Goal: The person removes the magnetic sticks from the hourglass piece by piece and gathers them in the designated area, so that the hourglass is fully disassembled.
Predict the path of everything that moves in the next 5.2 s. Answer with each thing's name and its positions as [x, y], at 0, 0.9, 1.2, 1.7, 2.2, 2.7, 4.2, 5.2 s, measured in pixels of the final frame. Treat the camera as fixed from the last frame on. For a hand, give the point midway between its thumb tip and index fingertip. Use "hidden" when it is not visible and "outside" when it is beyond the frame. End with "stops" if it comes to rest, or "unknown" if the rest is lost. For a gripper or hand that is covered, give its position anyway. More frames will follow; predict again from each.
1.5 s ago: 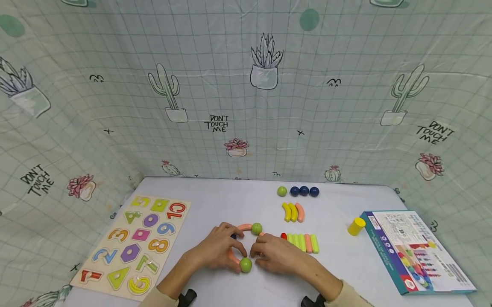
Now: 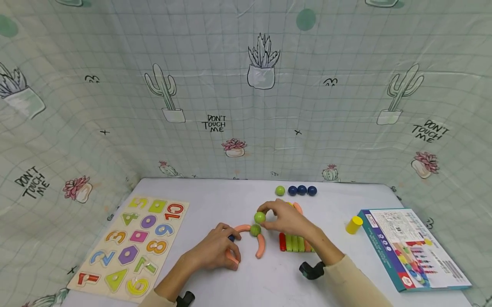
green magnetic ball: [260, 217] [269, 191] stops
dark blue magnetic ball: [231, 238] [231, 238] [231, 238] [231, 238] [231, 238] hidden [226, 248] [226, 248]
curved pink magnetic stick: [242, 228] [242, 228] [242, 228] [242, 228] [242, 228] [242, 228] [230, 229] [231, 230]
green magnetic ball: [255, 230] [255, 230] [255, 230] [255, 230] [255, 230] [255, 230] [239, 224] [239, 225]
curved pink magnetic stick: [261, 246] [261, 246] [261, 246] [261, 246] [261, 246] [261, 246] [252, 226] [254, 231]
left hand: [241, 262] [241, 263] [241, 264] [241, 264] [241, 263] [236, 251] stops
right hand: [261, 218] [270, 189] [271, 189] [271, 189] [271, 187] [259, 199] [243, 257] [277, 210]

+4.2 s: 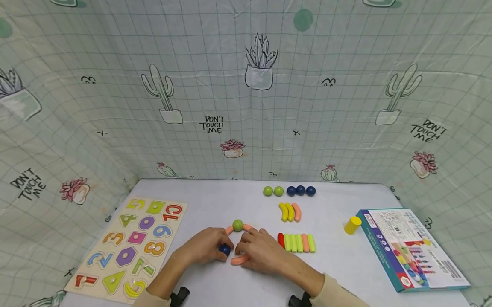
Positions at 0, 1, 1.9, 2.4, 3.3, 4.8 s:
curved pink magnetic stick: [240, 259] hidden [305, 209] [304, 212] hidden [303, 210]
dark blue magnetic ball: [224, 249] [224, 249] [225, 250] [228, 251] [242, 255] [249, 250]
curved pink magnetic stick: [228, 230] [229, 231] [228, 231] [230, 232] [234, 249] [236, 251]
curved pink magnetic stick: [248, 229] [252, 232] [252, 233] [254, 231] [251, 225] [236, 224]
right hand: [241, 258] [276, 210] [304, 205] [305, 208] [282, 213] [247, 251]

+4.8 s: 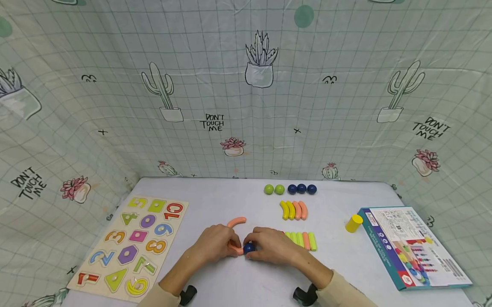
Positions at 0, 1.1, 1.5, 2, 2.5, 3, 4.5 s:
dark blue magnetic ball: [249, 248] [258, 217] [258, 192] [256, 189] stops
left hand: [242, 250] [243, 246] [237, 242] [236, 244] [234, 243] [233, 239] [240, 244]
right hand: [247, 249] [258, 216] [259, 193] [257, 188] [257, 186] [258, 185] [246, 246]

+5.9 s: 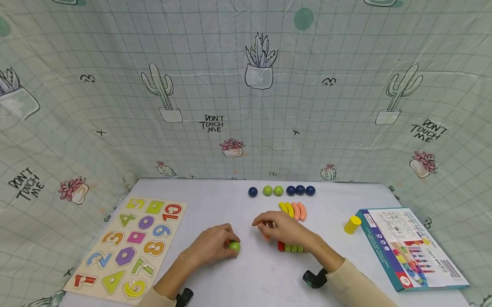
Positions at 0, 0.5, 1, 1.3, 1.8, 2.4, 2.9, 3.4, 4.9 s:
curved pink magnetic stick: [263, 226] [275, 214] [301, 203] [309, 209] stops
green magnetic ball: [234, 246] [235, 246] [234, 247] [235, 247] [236, 247] [236, 249] [245, 245] [240, 241] [236, 241]
curved pink magnetic stick: hidden hidden hidden hidden hidden [229, 243] [235, 246] [232, 260] [253, 240]
left hand: [241, 247] [241, 247] [241, 247] [241, 247] [243, 246] [235, 239] [240, 243] [245, 238] [243, 242]
right hand: [258, 225] [273, 207] [299, 199] [307, 200] [307, 203] [307, 204] [304, 199] [267, 229] [253, 238]

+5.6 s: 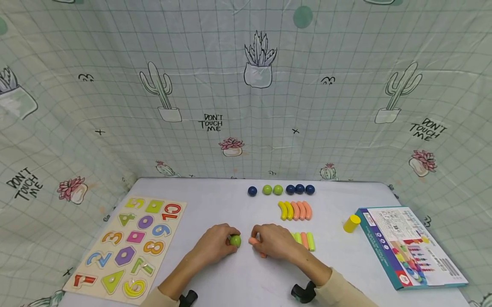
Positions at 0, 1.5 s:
green magnetic ball: [235, 240] [243, 192]
curved pink magnetic stick: [256, 245] [277, 214]
left hand: [241, 241] [246, 191]
right hand: [254, 240] [274, 203]

